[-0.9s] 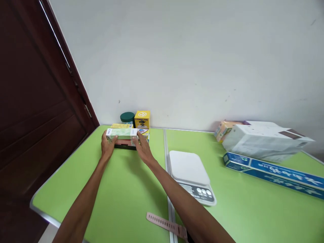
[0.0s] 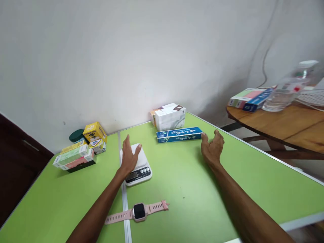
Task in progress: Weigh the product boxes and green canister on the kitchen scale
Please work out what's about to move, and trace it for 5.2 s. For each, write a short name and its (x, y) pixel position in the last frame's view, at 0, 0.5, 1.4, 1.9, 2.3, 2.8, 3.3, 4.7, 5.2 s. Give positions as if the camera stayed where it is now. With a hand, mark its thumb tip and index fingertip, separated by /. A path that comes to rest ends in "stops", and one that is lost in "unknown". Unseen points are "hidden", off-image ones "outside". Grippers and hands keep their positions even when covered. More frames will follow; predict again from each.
long blue toothpaste box: (179, 135) (177, 134) (130, 154) (130, 154) (129, 155) (74, 148) (71, 151) stops
large white product box: (171, 117) (171, 117) (171, 117) (171, 117) (171, 117) (171, 117) (171, 117) (170, 122) (157, 129)
left hand: (140, 144)/(129, 135) (164, 133)/(157, 133) (99, 162)/(102, 160) (99, 164)/(103, 162) (109, 167)/(106, 159) (56, 156)/(52, 155) (55, 156)/(44, 158) (170, 132)/(159, 124) (156, 150)/(137, 132)
right hand: (204, 131)/(213, 129) (200, 129)/(200, 128) (160, 145)/(158, 143) (160, 145)/(157, 146) (146, 155)/(146, 147) (85, 145)/(90, 138) (83, 148)/(88, 140) (189, 120)/(182, 128) (172, 138)/(168, 134)

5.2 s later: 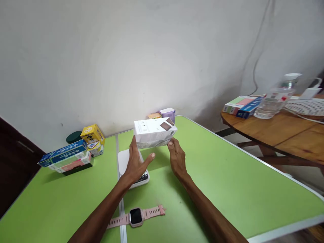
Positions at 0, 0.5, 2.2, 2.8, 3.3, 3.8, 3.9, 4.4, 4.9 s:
large white product box: (154, 132) (128, 151) (65, 181) (64, 177) stops
small orange pack: (154, 116) (154, 116) (154, 116) (154, 116) (154, 116) (157, 121) (157, 121) (162, 134) (156, 140)
purple and white pack: (168, 113) (168, 113) (168, 113) (168, 113) (168, 113) (170, 117) (170, 117) (179, 131) (185, 138)
left hand: (153, 154)/(135, 136) (124, 173)/(114, 158) (62, 186)/(54, 184) (64, 182)/(30, 185) (151, 137)/(138, 125) (162, 125)/(154, 118) (162, 125)/(155, 119) (166, 141)/(159, 131) (160, 150)/(152, 139)
right hand: (169, 142)/(165, 138) (144, 156)/(142, 154) (71, 184)/(79, 168) (102, 176)/(101, 161) (173, 132)/(176, 130) (183, 111)/(173, 115) (181, 110)/(172, 118) (192, 123)/(185, 134) (185, 152)/(191, 141)

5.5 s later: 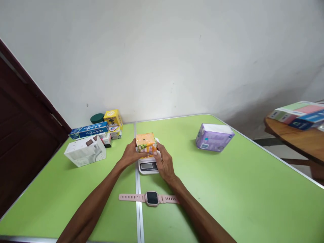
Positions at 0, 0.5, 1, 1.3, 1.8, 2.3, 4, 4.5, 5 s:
small orange pack: (146, 144) (147, 145) (148, 145) (139, 146) (79, 168) (78, 165) stops
purple and white pack: (214, 138) (214, 138) (214, 138) (214, 138) (214, 138) (214, 138) (201, 132) (149, 141) (148, 143)
left hand: (148, 154)/(144, 141) (122, 146)/(125, 147) (147, 155)/(137, 138) (139, 155)/(134, 143) (81, 175)/(79, 163) (77, 171)/(65, 165) (209, 135)/(199, 123) (145, 156)/(143, 135) (127, 153)/(124, 145)
right hand: (155, 151)/(153, 141) (172, 144)/(168, 143) (157, 148)/(155, 142) (141, 150)/(141, 142) (81, 172)/(83, 158) (91, 175)/(92, 160) (211, 135)/(208, 129) (157, 147)/(154, 136) (174, 142)/(169, 144)

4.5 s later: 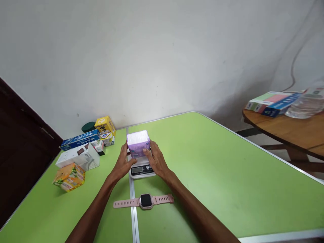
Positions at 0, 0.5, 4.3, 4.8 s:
small orange pack: (70, 178) (70, 178) (138, 146) (163, 118)
purple and white pack: (139, 144) (90, 168) stops
left hand: (135, 159)/(133, 139) (119, 159)/(116, 151) (132, 143)/(132, 142) (121, 149)/(119, 143)
right hand: (145, 149)/(143, 139) (162, 143)/(159, 145) (139, 158)/(143, 145) (155, 149)/(156, 144)

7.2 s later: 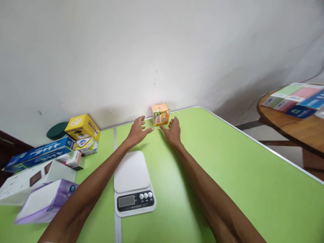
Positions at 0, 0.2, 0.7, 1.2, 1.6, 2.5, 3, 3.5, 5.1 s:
purple and white pack: (47, 202) (47, 202) (47, 202) (47, 210) (103, 182) (126, 170) (125, 169) (184, 149) (175, 114)
left hand: (156, 130)/(146, 117) (142, 174)/(137, 150) outside (41, 236)/(45, 209) (100, 217)/(96, 188) (94, 183)/(100, 172) (121, 188)/(108, 157) (184, 169)/(173, 148) (14, 219)/outside
right hand: (157, 124)/(171, 116) (157, 135)/(167, 127) (71, 210)/(82, 180) (54, 229)/(66, 191) (110, 198)/(119, 167) (159, 174)/(151, 170) (137, 185)/(145, 160) (171, 162)/(207, 149) unknown

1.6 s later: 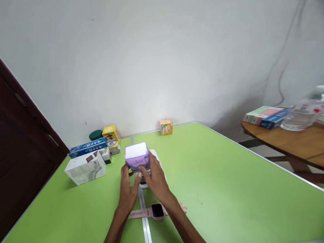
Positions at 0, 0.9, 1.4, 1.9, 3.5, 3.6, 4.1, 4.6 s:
large white product box: (87, 168) (87, 168) (87, 168) (87, 168) (87, 168) (87, 168) (87, 166) (101, 157)
purple and white pack: (137, 157) (148, 156) (147, 155) (188, 147) (180, 125) stops
left hand: (138, 172)/(132, 161) (127, 164)/(127, 162) (147, 162)/(137, 147) (187, 157)/(179, 145) (83, 177)/(67, 178) (74, 174)/(66, 174) (77, 175)/(79, 175) (97, 173)/(94, 168)
right hand: (141, 166)/(146, 149) (170, 155)/(165, 159) (157, 161)/(161, 150) (179, 154)/(202, 145) unknown

